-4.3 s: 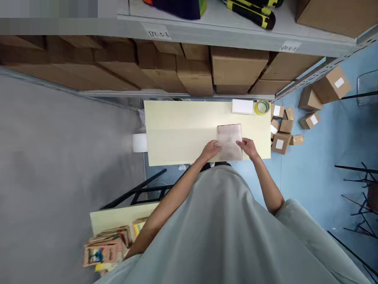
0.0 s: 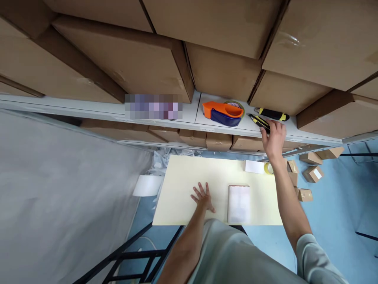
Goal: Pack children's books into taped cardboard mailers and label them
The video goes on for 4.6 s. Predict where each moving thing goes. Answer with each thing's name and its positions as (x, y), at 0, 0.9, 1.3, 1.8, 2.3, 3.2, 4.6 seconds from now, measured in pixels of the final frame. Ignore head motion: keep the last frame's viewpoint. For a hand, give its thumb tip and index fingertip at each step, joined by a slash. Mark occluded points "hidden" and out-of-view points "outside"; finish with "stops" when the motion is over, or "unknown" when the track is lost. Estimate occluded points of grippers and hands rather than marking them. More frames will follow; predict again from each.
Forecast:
slim yellow and black utility knife: (260, 123) (227, 196) (232, 196) (230, 194) (230, 195) (229, 215) (264, 129)
left hand: (214, 214)/(205, 184) (218, 213)/(207, 183) (224, 208)/(219, 183) (225, 199)/(225, 187) (226, 199)/(226, 186) (226, 199)/(225, 185) (213, 209)/(220, 197)
right hand: (262, 128)/(265, 120) (226, 201)/(229, 194) (231, 201)/(234, 193) (230, 201)/(232, 193) (229, 201)/(231, 193) (232, 222)/(230, 213) (268, 134)/(266, 128)

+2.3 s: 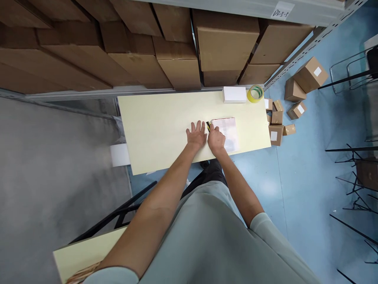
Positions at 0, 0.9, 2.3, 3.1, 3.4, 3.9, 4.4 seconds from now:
book wrapped in white foam film: (225, 134) (225, 134) (225, 134) (225, 133) (225, 135) (235, 132) (234, 130)
slim yellow and black utility knife: (209, 129) (213, 147) outside outside stops
translucent foam wrapping sheet: (162, 145) (162, 145) (162, 145) (170, 142) stops
left hand: (206, 133)/(204, 123) (206, 134)/(203, 122) (194, 146)/(200, 136) (197, 138)/(199, 138) (200, 142)/(201, 133) (203, 149)/(202, 134) (204, 141)/(200, 130)
right hand: (209, 133)/(210, 126) (216, 152)/(214, 146) outside (232, 126)/(236, 123) (227, 129)/(234, 127) (239, 129)/(246, 129) (237, 128)/(240, 125)

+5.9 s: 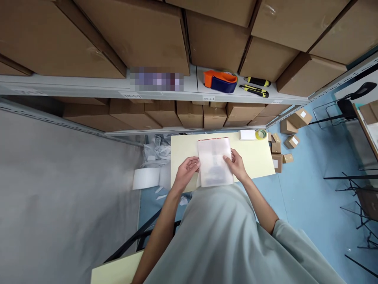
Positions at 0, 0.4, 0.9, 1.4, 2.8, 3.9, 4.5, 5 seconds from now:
book wrapped in white foam film: (214, 162) (215, 160) (215, 153) (224, 158) (223, 165) (223, 165) (211, 160) (194, 160)
left hand: (200, 162)/(199, 158) (206, 161)/(208, 159) (215, 161)/(214, 156) (216, 158)/(205, 150) (222, 162)/(218, 160) (215, 164)/(212, 161) (201, 161)/(204, 164) (179, 155)/(180, 157)
right hand: (224, 156)/(224, 151) (224, 154)/(225, 149) (211, 160)/(215, 156) (235, 150)/(231, 154) (232, 161)/(232, 154) (235, 157)/(231, 153) unknown

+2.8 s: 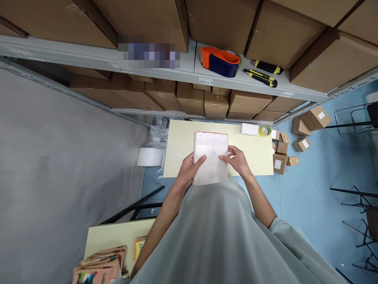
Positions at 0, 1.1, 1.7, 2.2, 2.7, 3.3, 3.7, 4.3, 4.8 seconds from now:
book wrapped in white foam film: (211, 158) (211, 158) (199, 151) (184, 148) (179, 137) (182, 137) stops
left hand: (207, 155)/(207, 152) (199, 156)/(200, 152) (187, 150)/(191, 153) (168, 140)/(170, 143) (170, 131)/(170, 130) (158, 156)/(159, 154) (149, 219)/(153, 217) outside outside

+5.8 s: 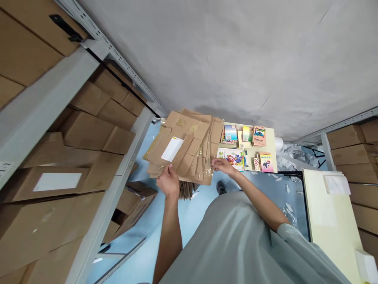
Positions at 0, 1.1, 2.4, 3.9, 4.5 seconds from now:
brown cardboard mailer box: hidden (206, 154) (293, 173) outside outside
flattened cardboard box with white label: (176, 144) (180, 143) (193, 139) hidden hidden
left hand: (170, 167)/(170, 166) (210, 174)/(194, 157) (258, 160)/(254, 156) outside outside/(373, 197)
right hand: (212, 165)/(211, 164) (211, 159)/(214, 159) (339, 208)/(331, 208) outside outside

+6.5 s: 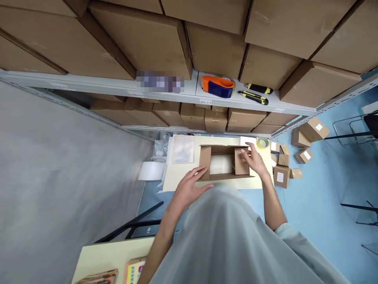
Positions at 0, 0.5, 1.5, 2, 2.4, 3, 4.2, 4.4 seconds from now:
left hand: (211, 182)/(208, 168) (210, 168)/(197, 150) (211, 154)/(205, 148) (214, 155)/(207, 150) (212, 152)/(205, 148) (210, 155)/(205, 149) (209, 159)/(203, 151) (209, 154)/(204, 146)
right hand: (241, 150)/(243, 144) (245, 158)/(243, 154) (244, 158)/(247, 148) (246, 159)/(248, 150) (241, 155)/(245, 144) (241, 158)/(247, 147) (243, 162)/(248, 151) (241, 156)/(247, 147)

